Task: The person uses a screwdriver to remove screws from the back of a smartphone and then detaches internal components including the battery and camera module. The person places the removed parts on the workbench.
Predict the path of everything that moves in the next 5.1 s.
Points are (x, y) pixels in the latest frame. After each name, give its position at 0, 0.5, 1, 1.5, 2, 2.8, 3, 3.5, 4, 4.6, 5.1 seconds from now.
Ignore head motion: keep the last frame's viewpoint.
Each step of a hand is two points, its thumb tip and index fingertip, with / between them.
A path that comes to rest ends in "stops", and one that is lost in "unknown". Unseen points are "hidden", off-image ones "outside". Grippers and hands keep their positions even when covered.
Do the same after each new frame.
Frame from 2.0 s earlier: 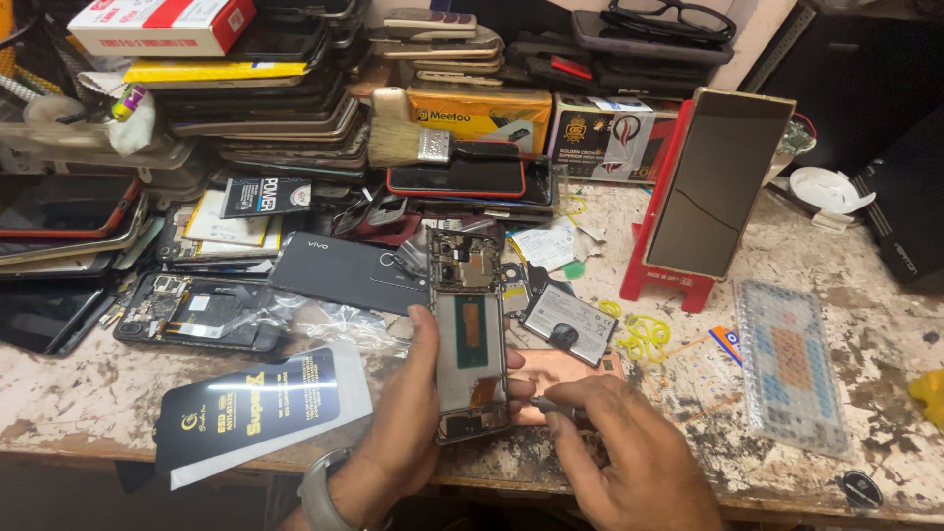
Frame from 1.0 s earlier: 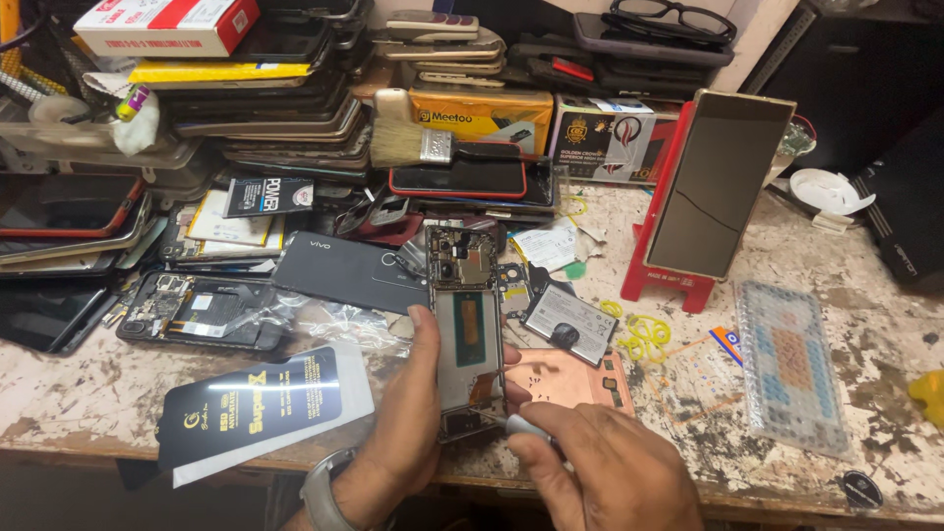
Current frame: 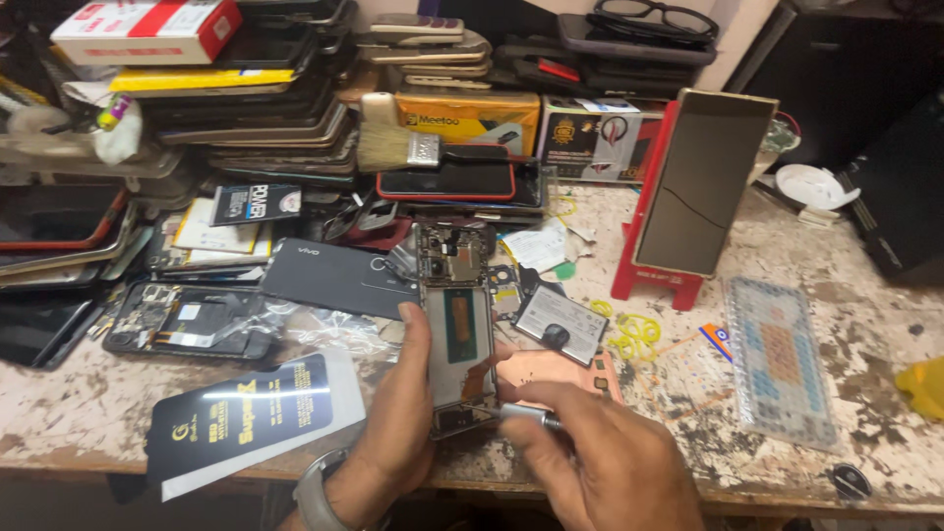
opened smartphone with orange flex cable: (457, 330) (456, 330) (456, 337) (460, 334) (449, 326) (446, 324) (441, 320) (442, 323) (445, 322) (460, 334) (456, 327)
silver precision screwdriver: (531, 416) (528, 416) (560, 412) (567, 435) (518, 442) (506, 433) (504, 428) (509, 427) (513, 430) (554, 420) (519, 442)
left hand: (404, 310)/(499, 334) (404, 305)/(491, 327) (401, 316)/(484, 330) (407, 309)/(499, 338) (367, 306)/(495, 320) (378, 309)/(478, 311) (378, 308)/(478, 313) (383, 303)/(484, 321) (382, 312)/(474, 315) (405, 313)/(492, 337) (393, 302)/(494, 329)
right hand: (520, 434)/(524, 390) (519, 435)/(522, 397) (547, 425)/(551, 401) (557, 439)/(562, 419) (516, 455)/(520, 432) (517, 453)/(513, 425) (512, 432)/(511, 408) (517, 445)/(511, 418) (517, 452)/(523, 424) (541, 428)/(531, 395) (514, 460)/(519, 440)

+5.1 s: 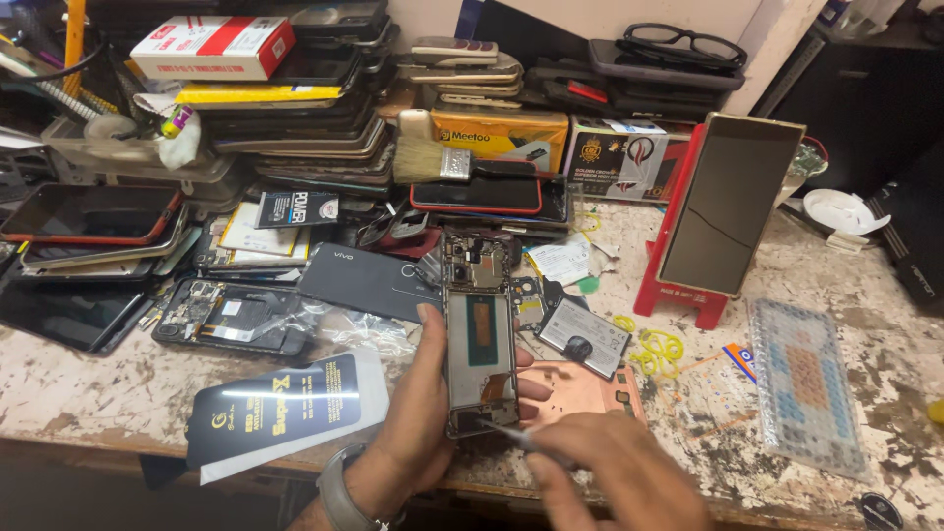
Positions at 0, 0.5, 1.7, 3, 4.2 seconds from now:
silver precision screwdriver: (540, 445) (504, 433) (506, 433) (532, 420) (731, 396)
left hand: (421, 307)/(516, 336) (409, 307)/(506, 332) (421, 299)/(512, 334) (427, 301)/(514, 338) (398, 312)/(498, 331)
right hand: (534, 462)/(540, 443) (496, 450)/(502, 421) (504, 453)/(493, 410) (521, 434)/(532, 395) (719, 396)/(741, 395)

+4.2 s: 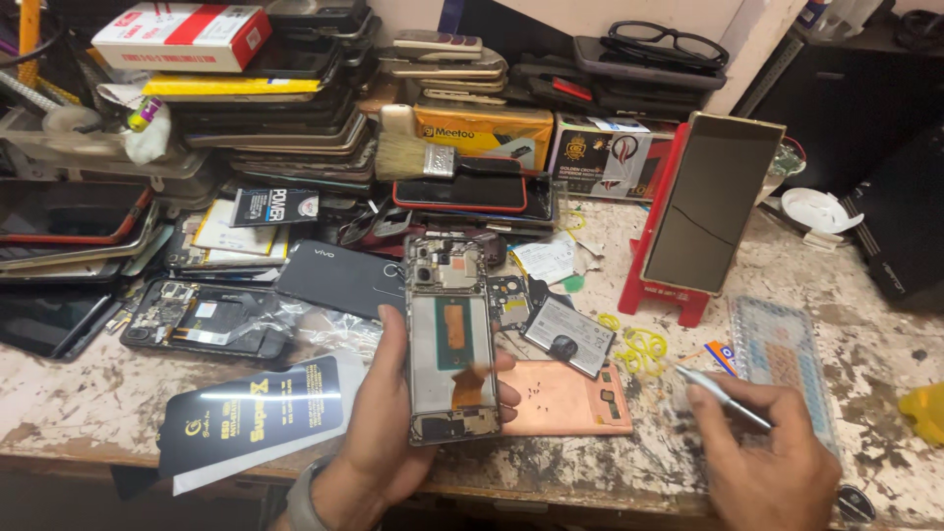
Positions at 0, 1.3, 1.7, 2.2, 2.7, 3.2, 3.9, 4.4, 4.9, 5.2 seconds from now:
opened smartphone with orange flex cable: (451, 338) (437, 344) (445, 349) (443, 338) (415, 331) (352, 321) (380, 332) (397, 338) (415, 345) (420, 345)
silver precision screwdriver: (715, 392) (695, 395) stops
small black phone speaker module: (454, 426) (462, 443) (466, 445) (479, 432) (491, 409) (504, 385) (490, 395) (494, 406) (501, 401) (501, 401)
left hand: (384, 309)/(486, 329) (359, 347)/(471, 322) (376, 356)/(486, 336) (373, 333)/(483, 326) (342, 322)/(449, 300) (274, 322)/(391, 287) (299, 325)/(416, 302) (316, 323)/(435, 303) (327, 331)/(450, 313) (330, 332)/(452, 314)
right hand: (703, 392)/(724, 391) (517, 451)/(522, 415) (527, 450)/(533, 416) (524, 443)/(521, 407) (561, 462)/(561, 448) (531, 424)/(522, 401) (523, 442)/(510, 419) (514, 443)/(513, 421) (501, 448)/(509, 420) (501, 449)/(509, 421)

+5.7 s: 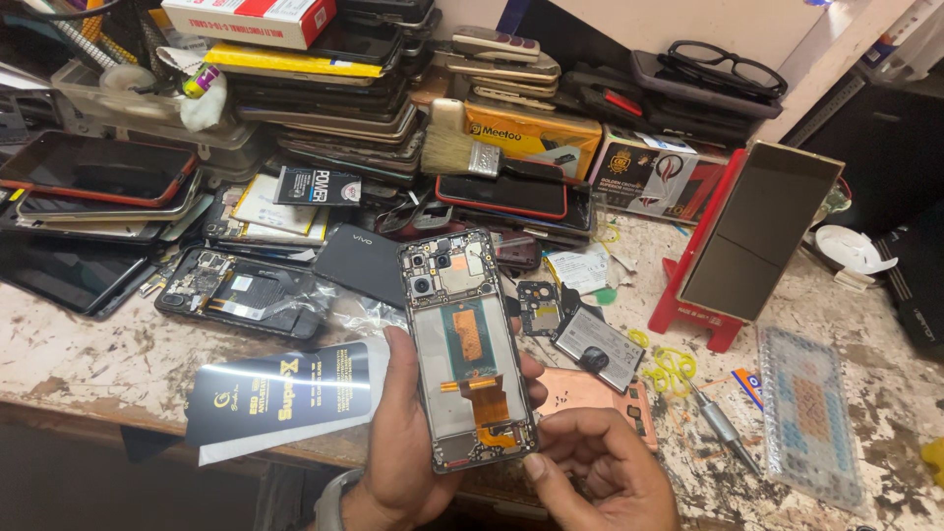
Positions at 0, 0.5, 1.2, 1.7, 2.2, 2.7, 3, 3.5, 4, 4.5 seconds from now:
opened smartphone with orange flex cable: (468, 350) (465, 354) (490, 351) (528, 384) (518, 392) (518, 441) outside outside outside outside
left hand: (387, 328)/(507, 322) (398, 346)/(496, 321) (462, 370)/(498, 357) (453, 379)/(465, 347) (455, 381)/(465, 353) (452, 422)/(452, 371) (465, 497)/(462, 457) outside outside outside
right hand: (536, 462)/(550, 429) (539, 451)/(545, 404) (584, 432)/(584, 381) (654, 443)/(640, 386) (632, 482)/(614, 390) (615, 514)/(638, 456) outside outside outside outside

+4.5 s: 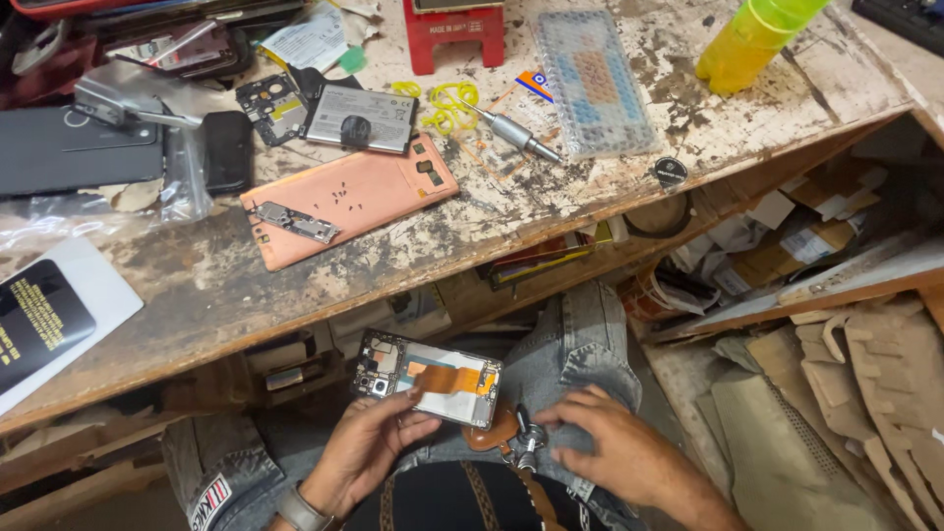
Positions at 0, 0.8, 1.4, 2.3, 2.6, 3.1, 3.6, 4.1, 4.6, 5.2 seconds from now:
opened smartphone with orange flex cable: (428, 381) (452, 379) (443, 380) (467, 396) (470, 402) (470, 404) (468, 404) (468, 399) (479, 395) (487, 313)
bunch of keys with brown fob: (516, 437) (518, 438) (516, 420) (525, 440) (527, 438) (527, 439) (526, 439) (532, 440) (546, 456) hidden
left hand: (406, 393)/(425, 392) (427, 384)/(434, 383) (420, 383)/(420, 382) (442, 395)/(453, 399) (444, 397)/(455, 403) (444, 399)/(453, 404) (446, 400)/(456, 404) (442, 400)/(444, 403) (461, 397)/(470, 387) (406, 332)/(422, 244)
right hand: (551, 454)/(536, 419) (534, 431)/(534, 428) (552, 428)/(536, 412) (543, 444)/(547, 446) (544, 438)/(547, 442) (542, 438)/(546, 442) (543, 441)/(546, 445) (543, 437)/(547, 441) (568, 464)/(574, 464) (529, 378)/(532, 355)

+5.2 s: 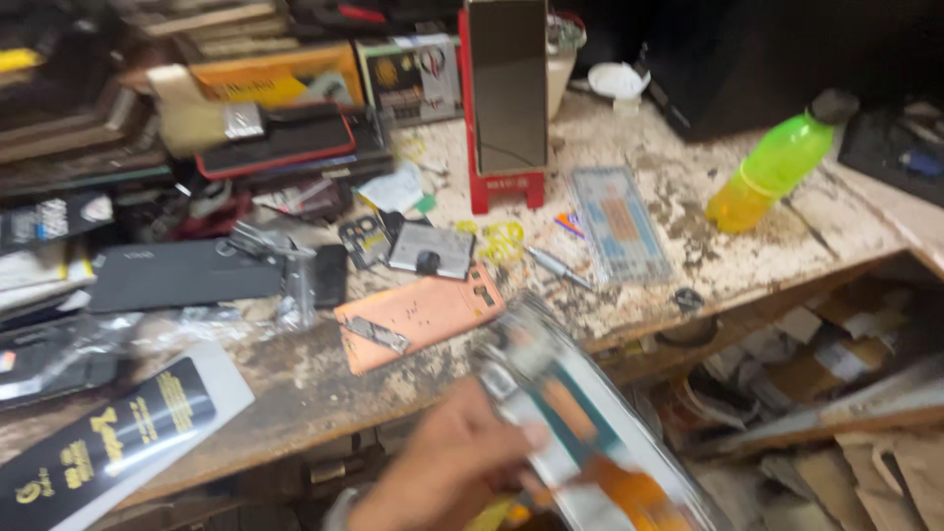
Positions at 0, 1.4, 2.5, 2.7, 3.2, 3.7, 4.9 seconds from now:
opened smartphone with orange flex cable: (590, 428) (352, 258) (323, 282) (331, 290) (361, 310) (430, 394) (432, 394)
left hand: (531, 433)/(539, 365) (328, 269)/(324, 254) (305, 300)/(295, 279) (320, 308)/(309, 283) (341, 348)/(345, 319) (333, 376)/(435, 376) (380, 389)/(451, 374)
right hand: (599, 503)/(604, 479) (465, 271)/(466, 272) (437, 308)/(437, 262) (426, 320)/(432, 268) (461, 313)/(461, 272) (483, 346)/(467, 327) (471, 384)/(453, 327)

